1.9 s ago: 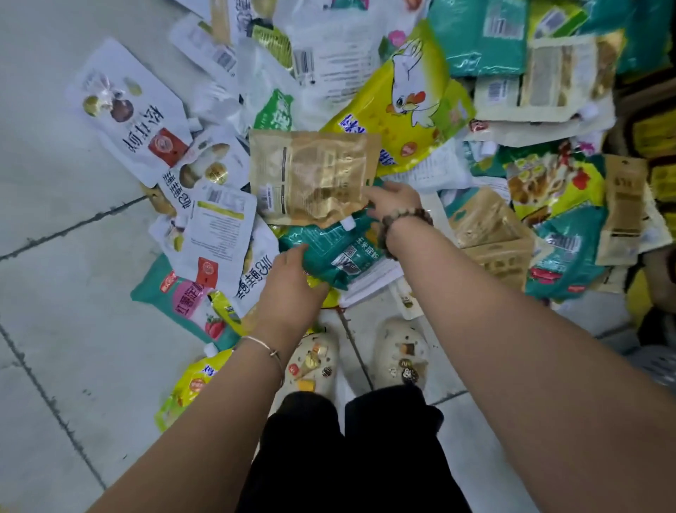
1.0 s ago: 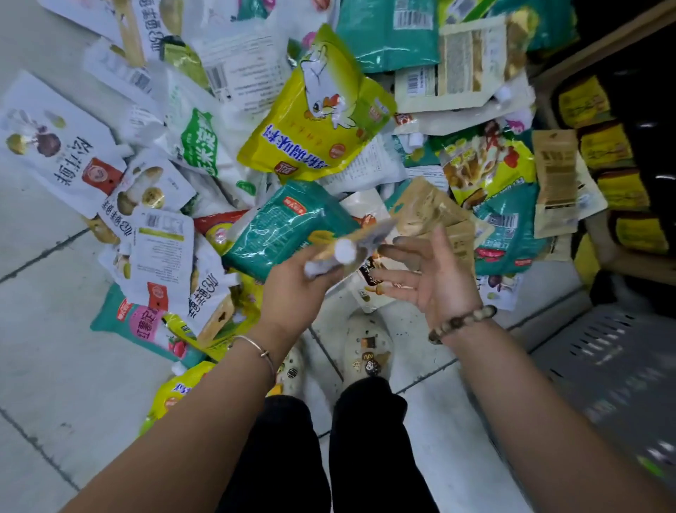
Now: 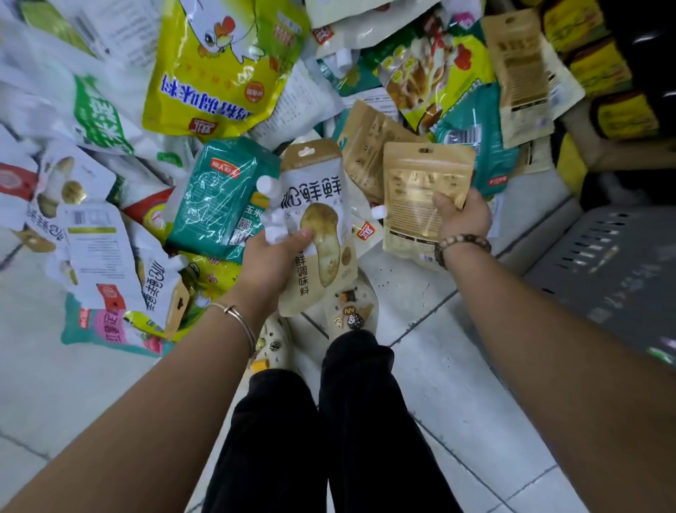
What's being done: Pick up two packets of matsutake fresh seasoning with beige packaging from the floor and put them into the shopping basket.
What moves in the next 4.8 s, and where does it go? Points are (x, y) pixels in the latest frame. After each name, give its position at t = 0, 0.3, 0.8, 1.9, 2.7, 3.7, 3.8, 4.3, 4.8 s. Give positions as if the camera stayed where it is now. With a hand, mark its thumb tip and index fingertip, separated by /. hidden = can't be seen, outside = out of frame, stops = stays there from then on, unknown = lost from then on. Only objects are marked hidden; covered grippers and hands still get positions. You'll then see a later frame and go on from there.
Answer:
beige and white matsutake seasoning pouch: (315, 224) (311, 244) (530, 438) outside (637, 273) outside stops
beige and white matsutake seasoning pouch: (425, 201) (460, 244) outside outside (670, 314) outside stops
left hand: (307, 231)/(307, 230) (301, 260)/(284, 256) (470, 441)/(460, 402) outside/(675, 291) (590, 324)/(635, 295) outside outside (497, 333)/(484, 233) (323, 255)/(308, 220)
right hand: (437, 193)/(446, 195) (499, 232)/(500, 248) outside outside (609, 351)/(633, 311) outside outside (587, 313)/(605, 236) (370, 203)/(384, 173)

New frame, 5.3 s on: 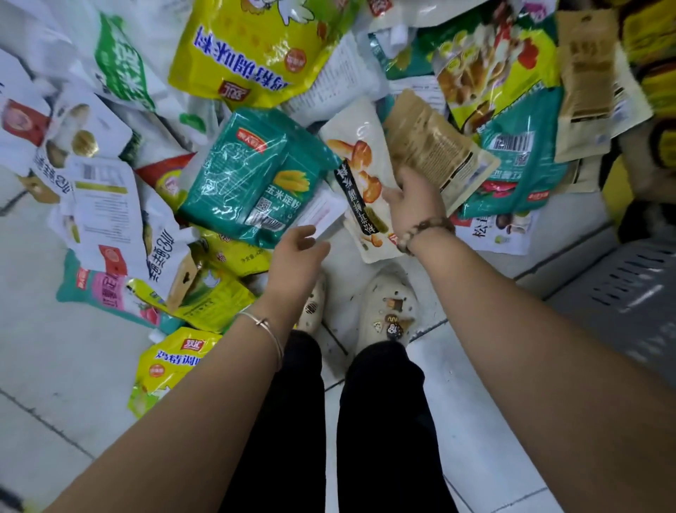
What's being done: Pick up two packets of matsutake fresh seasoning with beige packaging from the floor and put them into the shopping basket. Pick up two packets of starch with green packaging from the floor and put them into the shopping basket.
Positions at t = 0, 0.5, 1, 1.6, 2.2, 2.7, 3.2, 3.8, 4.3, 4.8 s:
cream mushroom seasoning pouch with black label: (361, 180) (379, 207) (337, 208) (336, 215) outside outside (597, 414) (627, 414) (584, 382) (622, 406)
beige and white matsutake seasoning pouch: (438, 151) (438, 151) (415, 156) (482, 212) outside outside (648, 447) (635, 441) (597, 417) (640, 437)
left hand: (325, 240)/(315, 226) (363, 224)/(366, 215) (334, 227)/(329, 217) (325, 234)/(318, 226) outside outside (600, 422)/(580, 400) (599, 428)/(639, 393) (533, 409)/(608, 380) (585, 430)/(623, 390)
right hand: (397, 188)/(391, 189) (409, 206)/(404, 183) (409, 171)/(444, 121) (509, 188)/(532, 195) outside outside outside/(672, 449) (617, 458)/(672, 434) (551, 424)/(604, 392) (614, 448)/(639, 412)

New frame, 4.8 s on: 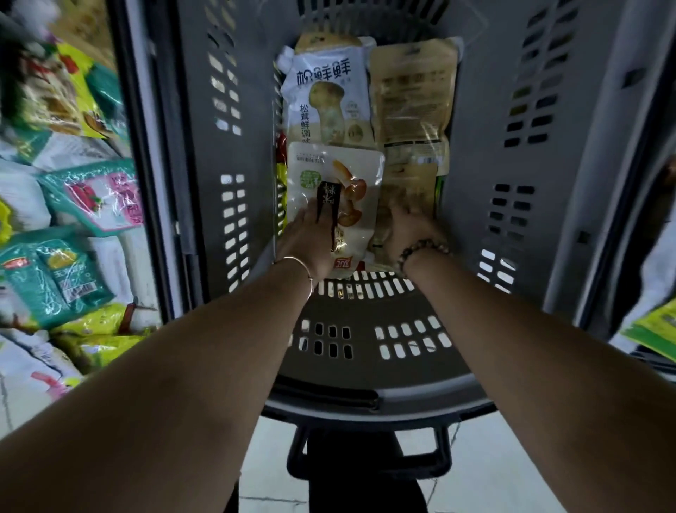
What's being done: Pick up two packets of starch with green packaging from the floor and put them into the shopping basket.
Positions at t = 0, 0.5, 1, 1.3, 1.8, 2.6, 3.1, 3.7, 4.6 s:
beige and white matsutake seasoning pouch: (408, 206) (394, 211) stops
green corn starch packet with yellow label: (53, 277) (53, 277) (53, 277) (53, 277) (53, 277) (28, 274) (44, 272) (83, 257) outside
green sweet potato starch packet with pink label: (97, 197) (97, 197) (97, 197) (97, 197) (97, 197) (97, 197) (97, 197) (122, 193) (13, 220)
left hand: (319, 248)/(328, 194) (262, 284)/(248, 211) outside outside (16, 332)/outside (25, 296)/(23, 285) (38, 272)/(33, 267) (70, 261)/(69, 258) outside
right hand: (392, 234)/(392, 189) (340, 245)/(342, 164) outside outside (50, 284)/(64, 259) (42, 274)/(44, 276) (59, 290)/(55, 283) (108, 194)/(120, 149) outside/(22, 192)

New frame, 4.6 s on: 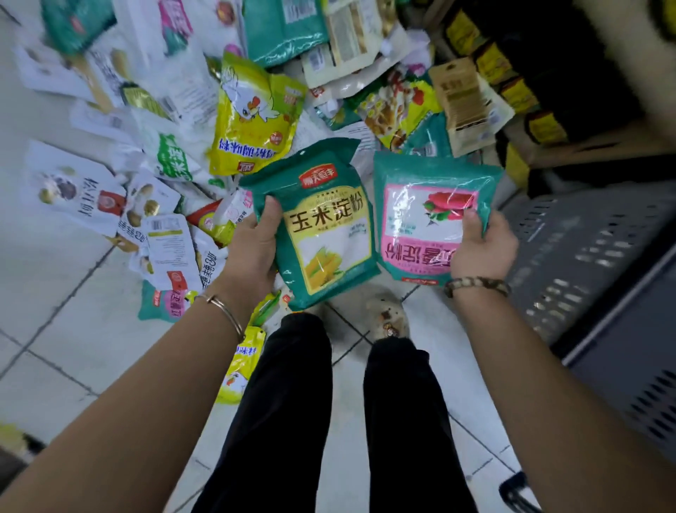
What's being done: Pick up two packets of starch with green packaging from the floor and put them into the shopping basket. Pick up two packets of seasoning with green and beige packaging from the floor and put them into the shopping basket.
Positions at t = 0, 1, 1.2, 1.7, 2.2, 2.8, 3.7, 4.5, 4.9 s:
green corn starch packet with yellow label: (317, 224) outside outside (600, 250) (589, 250) (574, 240) (582, 246) stops
green sweet potato starch packet with pink label: (431, 220) outside outside (633, 284) (625, 278) (606, 273) (608, 262) stops
green sweet potato starch packet with barcode: (428, 137) (428, 137) (428, 137) (428, 137) (428, 137) (428, 137) (428, 137) (428, 137) (430, 162)
left hand: (280, 194)/(298, 199) outside outside (627, 217)/(598, 222) (590, 255)/(599, 222) (563, 275)/(578, 246) outside (426, 168)/(411, 142) (400, 177)/(389, 160)
right hand: (479, 213)/(475, 220) outside outside outside (628, 297)/(668, 276) (585, 282)/(617, 268) outside (467, 182)/(485, 172) (437, 164)/(462, 157)

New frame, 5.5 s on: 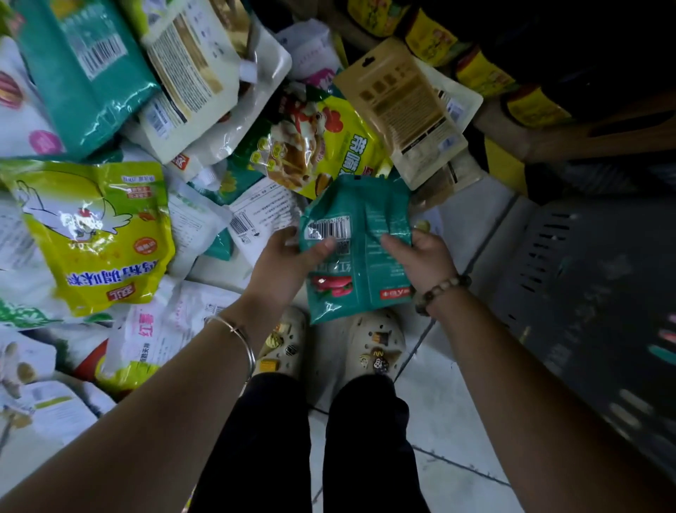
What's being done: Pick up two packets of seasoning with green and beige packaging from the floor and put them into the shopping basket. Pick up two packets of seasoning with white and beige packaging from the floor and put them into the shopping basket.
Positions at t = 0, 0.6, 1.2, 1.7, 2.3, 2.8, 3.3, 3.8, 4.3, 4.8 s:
green sweet potato starch packet with barcode: (356, 246) (322, 191) (297, 202) (308, 259) outside (619, 437) (531, 371) (543, 366) (535, 364) outside
beige and white matsutake seasoning pouch: (401, 111) (393, 99) (377, 88) (475, 218) outside outside (628, 407) (636, 403) (630, 401) outside
left hand: (334, 236)/(318, 230) (309, 192)/(310, 189) (283, 203)/(289, 198) (286, 263)/(296, 274) unknown
right hand: (381, 236)/(376, 240) (369, 139)/(405, 96) (401, 122)/(395, 100) (525, 220)/(522, 201) outside outside (657, 414)/(663, 401) (591, 427)/(626, 374) (582, 419)/(619, 370) outside

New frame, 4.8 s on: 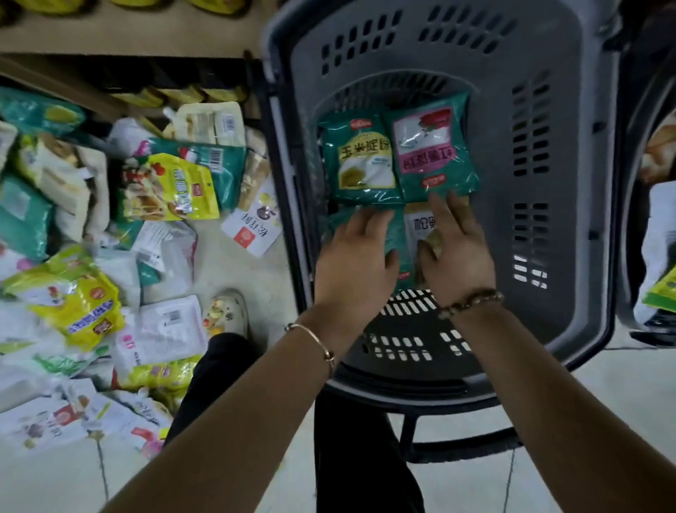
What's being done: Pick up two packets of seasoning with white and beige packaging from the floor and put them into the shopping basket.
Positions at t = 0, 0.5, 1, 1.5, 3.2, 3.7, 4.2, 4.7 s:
white matsutake seasoning packet with red label: (255, 220) (255, 220) (255, 220) (265, 220) (182, 220) (140, 235) (74, 265) (361, 295)
beige and gold seasoning pouch: (254, 175) (254, 175) (254, 175) (254, 175) (274, 171) (252, 215) (260, 232) (509, 277)
left hand: (394, 246)/(388, 207) (171, 279)/(153, 236) (167, 282)/(156, 258) (228, 260)/(224, 247) (188, 224)/(182, 220) (140, 240)/(138, 231) (79, 265)/(62, 239) (350, 291)/(368, 269)
right hand: (424, 241)/(433, 189) (204, 253)/(193, 198) (227, 244)/(249, 229) (265, 213)/(288, 193) (276, 179)/(295, 179) (250, 203)/(273, 186) (251, 202)/(285, 162) (533, 252)/(571, 214)

